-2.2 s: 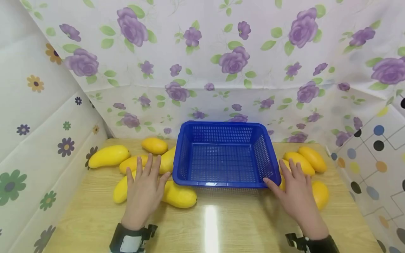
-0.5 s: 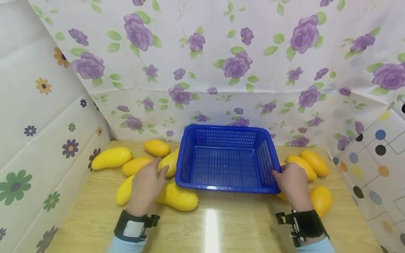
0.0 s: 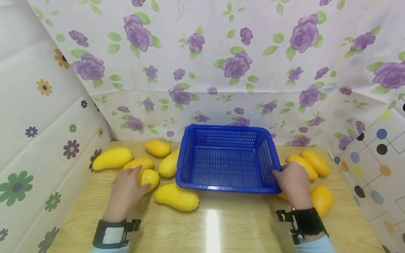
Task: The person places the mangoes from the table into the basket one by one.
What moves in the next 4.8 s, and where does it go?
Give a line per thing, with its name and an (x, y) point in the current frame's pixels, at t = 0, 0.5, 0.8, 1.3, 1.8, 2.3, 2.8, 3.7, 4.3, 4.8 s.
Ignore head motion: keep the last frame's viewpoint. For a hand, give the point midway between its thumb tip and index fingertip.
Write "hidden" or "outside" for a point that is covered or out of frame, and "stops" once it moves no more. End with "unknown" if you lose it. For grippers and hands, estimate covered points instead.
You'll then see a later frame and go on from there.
large yellow mango: (140, 183) (142, 182) (142, 182) (140, 186) (140, 185) (163, 152) (212, 154) (215, 173) (214, 176) (211, 176)
left hand: (145, 173) (145, 177) (144, 177) (140, 185) (140, 182) (164, 152) (210, 153) (213, 170) (211, 172) (208, 161)
right hand: (272, 172) (273, 172) (271, 166) (270, 161) stops

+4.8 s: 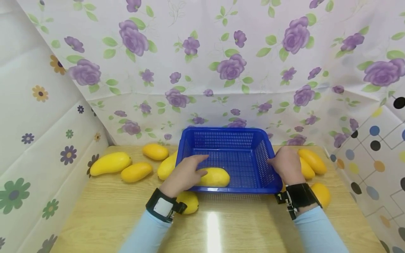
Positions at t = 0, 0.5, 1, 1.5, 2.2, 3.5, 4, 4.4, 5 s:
large yellow mango: (182, 201) (182, 201) (182, 201) (179, 200) (180, 201) (152, 177) (185, 149) (212, 142) (216, 149)
left hand: (206, 162) (182, 161) (173, 184) (179, 192) (183, 196) (156, 175) (187, 148) (212, 142) (216, 149)

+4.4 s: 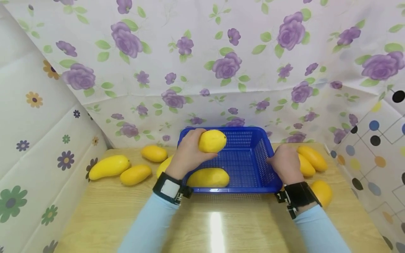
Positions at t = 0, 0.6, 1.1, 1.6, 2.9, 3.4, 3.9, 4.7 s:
large yellow mango: (209, 142) (214, 149) (210, 151) (211, 156) (208, 162) stops
left hand: (210, 143) (214, 149) (210, 152) (211, 155) (208, 151) (161, 145) (145, 163) (144, 171)

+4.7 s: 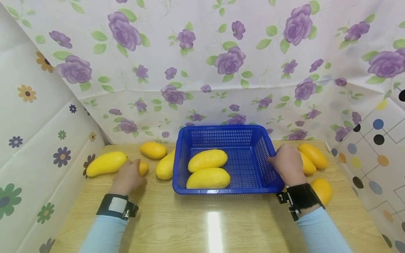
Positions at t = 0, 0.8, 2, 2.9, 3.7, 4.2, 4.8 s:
small orange-yellow mango: (137, 170) (136, 173) (187, 127) (207, 139) (204, 143) stops
left hand: (143, 168) (138, 173) (188, 127) (207, 137) (204, 140) (205, 140) (209, 140)

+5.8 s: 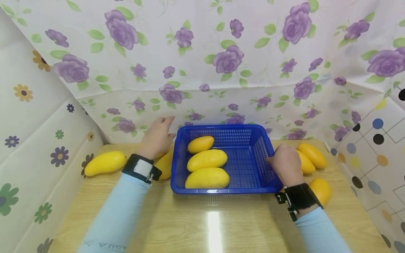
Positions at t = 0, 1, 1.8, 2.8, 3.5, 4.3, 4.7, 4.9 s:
long yellow mango: (106, 162) (108, 161) (111, 161) (117, 152) (173, 129) (233, 135) (241, 141) (241, 142)
left hand: (173, 125) (119, 150) (114, 158) (121, 149) (174, 128) (231, 135) (239, 140) (239, 141)

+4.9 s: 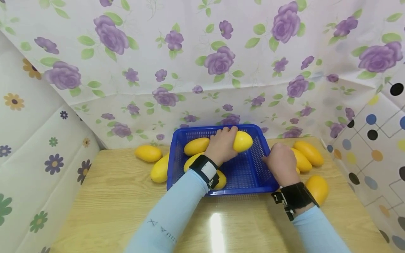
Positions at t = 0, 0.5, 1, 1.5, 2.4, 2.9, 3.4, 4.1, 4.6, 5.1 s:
long yellow mango: (235, 142) (233, 143) (232, 145) (233, 149) (230, 150) stops
small orange-yellow mango: (149, 153) (149, 153) (149, 153) (149, 153) (149, 153) (149, 153) (149, 153) (142, 155) (143, 145) (164, 129)
left hand: (234, 141) (234, 142) (234, 144) (235, 148) (211, 129) (159, 134) (152, 152) (148, 154) (150, 142) (170, 127)

